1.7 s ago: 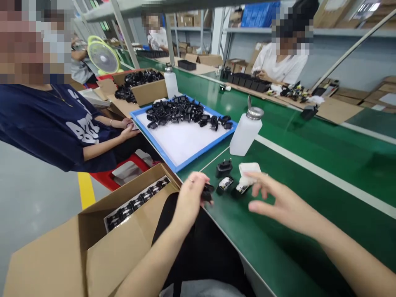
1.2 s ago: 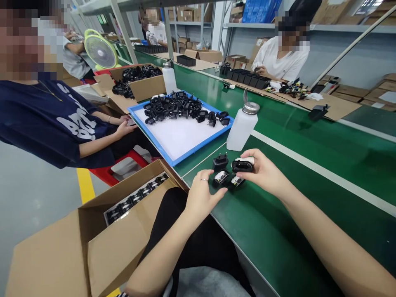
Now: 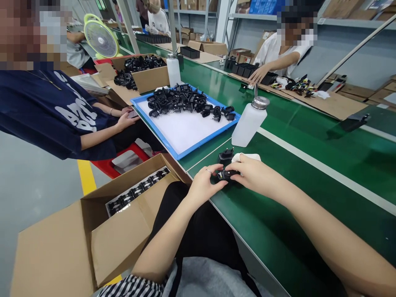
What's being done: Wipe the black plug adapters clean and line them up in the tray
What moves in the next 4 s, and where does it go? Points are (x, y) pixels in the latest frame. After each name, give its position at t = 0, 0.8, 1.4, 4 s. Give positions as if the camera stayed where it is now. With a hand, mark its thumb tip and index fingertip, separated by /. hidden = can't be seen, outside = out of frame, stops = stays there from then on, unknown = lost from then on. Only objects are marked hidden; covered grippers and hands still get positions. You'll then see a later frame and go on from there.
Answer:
black two-pin plug cap: (225, 174) (226, 174) (227, 173) (236, 171)
left hand: (225, 181)/(224, 166) (226, 181)/(224, 174) (225, 183)/(221, 171) (229, 181)/(229, 177)
right hand: (233, 173)/(226, 170) (226, 180)/(227, 173) (230, 175)/(220, 172) (234, 174)/(226, 173)

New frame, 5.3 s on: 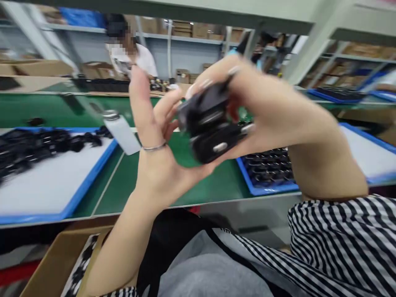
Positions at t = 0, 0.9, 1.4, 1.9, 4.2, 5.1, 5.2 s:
assembled black plug adapter: (204, 106) (306, 140) (285, 130) (269, 126) hidden hidden hidden
black adapter housing: (210, 146) (311, 143) (285, 135) (271, 131) hidden hidden hidden
black two-pin plug cap: (222, 141) (317, 140) (286, 131) (272, 128) hidden hidden hidden
right hand: (216, 156)/(193, 91) (299, 140)/(312, 138) (280, 139)/(281, 131) (271, 135)/(270, 130) unknown

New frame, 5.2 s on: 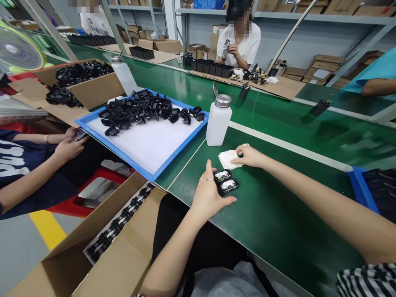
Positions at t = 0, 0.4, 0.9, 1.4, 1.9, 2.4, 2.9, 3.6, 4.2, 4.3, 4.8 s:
white wiping cloth: (230, 159) (219, 164) (245, 164) (260, 179) (245, 174) stops
black adapter housing: (223, 176) (221, 176) (223, 174) (223, 174) (224, 176) (224, 176) (223, 173) (224, 172) (221, 169) (221, 169) (227, 168)
black two-pin plug cap: hidden hidden hidden hidden hidden (182, 113) (236, 157) (225, 169) (221, 166) (221, 166) (227, 165)
left hand: (236, 197)/(208, 158) (229, 194)/(205, 156) (229, 195)/(205, 157) (230, 198)/(207, 158) (153, 131)/(153, 126) (183, 117)/(185, 115) (213, 178)/(216, 162) (221, 176)/(222, 163) (221, 174)/(220, 161) (221, 174)/(220, 160) (222, 172)/(219, 166)
right hand: (233, 160)/(235, 154) (228, 166)/(214, 162) (249, 164)/(235, 162) (264, 173)/(252, 168) (255, 162)/(254, 152) (250, 149)/(247, 144) (230, 162)/(231, 156) (225, 171)/(219, 165) (226, 167)/(220, 162) (226, 167)/(221, 162) (225, 171)/(222, 166)

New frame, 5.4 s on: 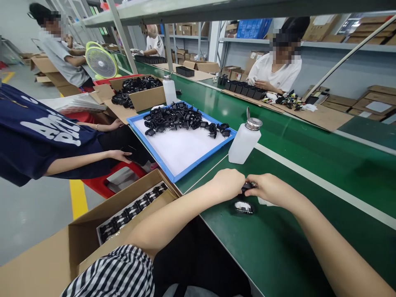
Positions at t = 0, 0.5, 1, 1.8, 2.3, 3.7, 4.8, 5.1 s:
black adapter housing: (243, 208) (243, 208) (243, 208) (243, 208) (243, 208) (244, 213) (248, 214) (247, 215)
black two-pin plug cap: hidden hidden hidden hidden (214, 132) (250, 216) (254, 210) (254, 213)
left hand: (241, 191)/(236, 189) (243, 191)/(235, 188) (242, 192)/(235, 189) (238, 188)/(240, 185) (214, 137)/(213, 138) (241, 214)/(242, 198) (243, 216)/(236, 209) (243, 219)/(235, 201)
right hand: (245, 192)/(246, 190) (245, 191)/(244, 188) (244, 192)/(243, 186) (245, 190)/(243, 186) (267, 189)/(259, 174) (247, 210)/(242, 198) (245, 214)/(241, 205) (246, 216)/(243, 198)

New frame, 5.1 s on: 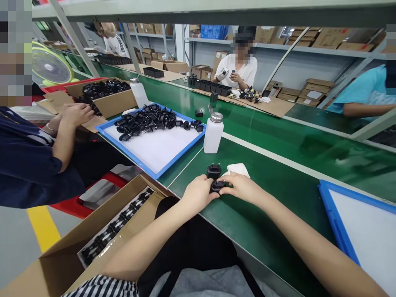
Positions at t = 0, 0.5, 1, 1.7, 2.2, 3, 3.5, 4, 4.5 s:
white wiping cloth: (238, 170) (238, 170) (238, 170) (238, 170) (238, 170) (238, 170) (238, 170) (237, 173) (204, 184)
black adapter housing: (219, 190) (241, 181) (347, 196) (348, 196) (350, 196) (343, 192) stops
black adapter housing: (214, 173) (240, 170) (344, 189) (346, 189) (347, 190) (339, 187) stops
black two-pin plug cap: (214, 168) (243, 165) (348, 185) (350, 185) (353, 185) (345, 184) stops
black two-pin plug cap: (220, 185) (247, 178) (354, 192) (355, 193) (358, 192) (350, 190) stops
black adapter housing: (199, 114) (199, 114) (199, 114) (199, 114) (199, 114) (241, 125) (231, 151) (207, 184) hidden
left hand: (218, 195)/(211, 183) (234, 190)/(221, 151) (235, 209)/(235, 202) (235, 211)/(235, 203) (235, 210)/(236, 203) (231, 208)/(234, 202) (225, 187)/(219, 172) (214, 190)/(210, 174) (212, 190)/(202, 169)
right hand: (220, 192)/(217, 179) (243, 190)/(240, 161) (346, 201)/(341, 184) (337, 201)/(339, 194) (333, 198)/(339, 199) (237, 134)/(246, 129) (228, 165)/(230, 150) (239, 171)/(239, 167) (216, 187)/(201, 182)

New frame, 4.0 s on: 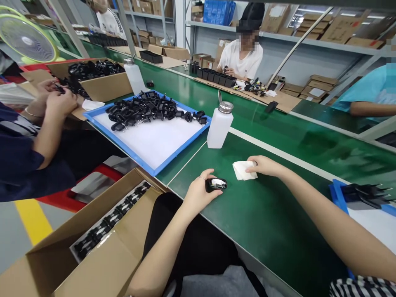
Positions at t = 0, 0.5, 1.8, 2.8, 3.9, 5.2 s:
white wiping cloth: (244, 170) (212, 184) (251, 204) stops
black two-pin plug cap: hidden hidden hidden (188, 141) (221, 181) (222, 183)
left hand: (219, 189)/(215, 170) (218, 189)/(205, 165) (208, 188)/(205, 164) (179, 137)/(184, 141) (218, 190)/(218, 177) (215, 193)/(213, 185)
right hand: (246, 168)/(245, 164) (223, 186)/(205, 180) (259, 177)/(266, 162) (249, 174)/(243, 160) (221, 186)/(216, 178) (222, 192)/(227, 187)

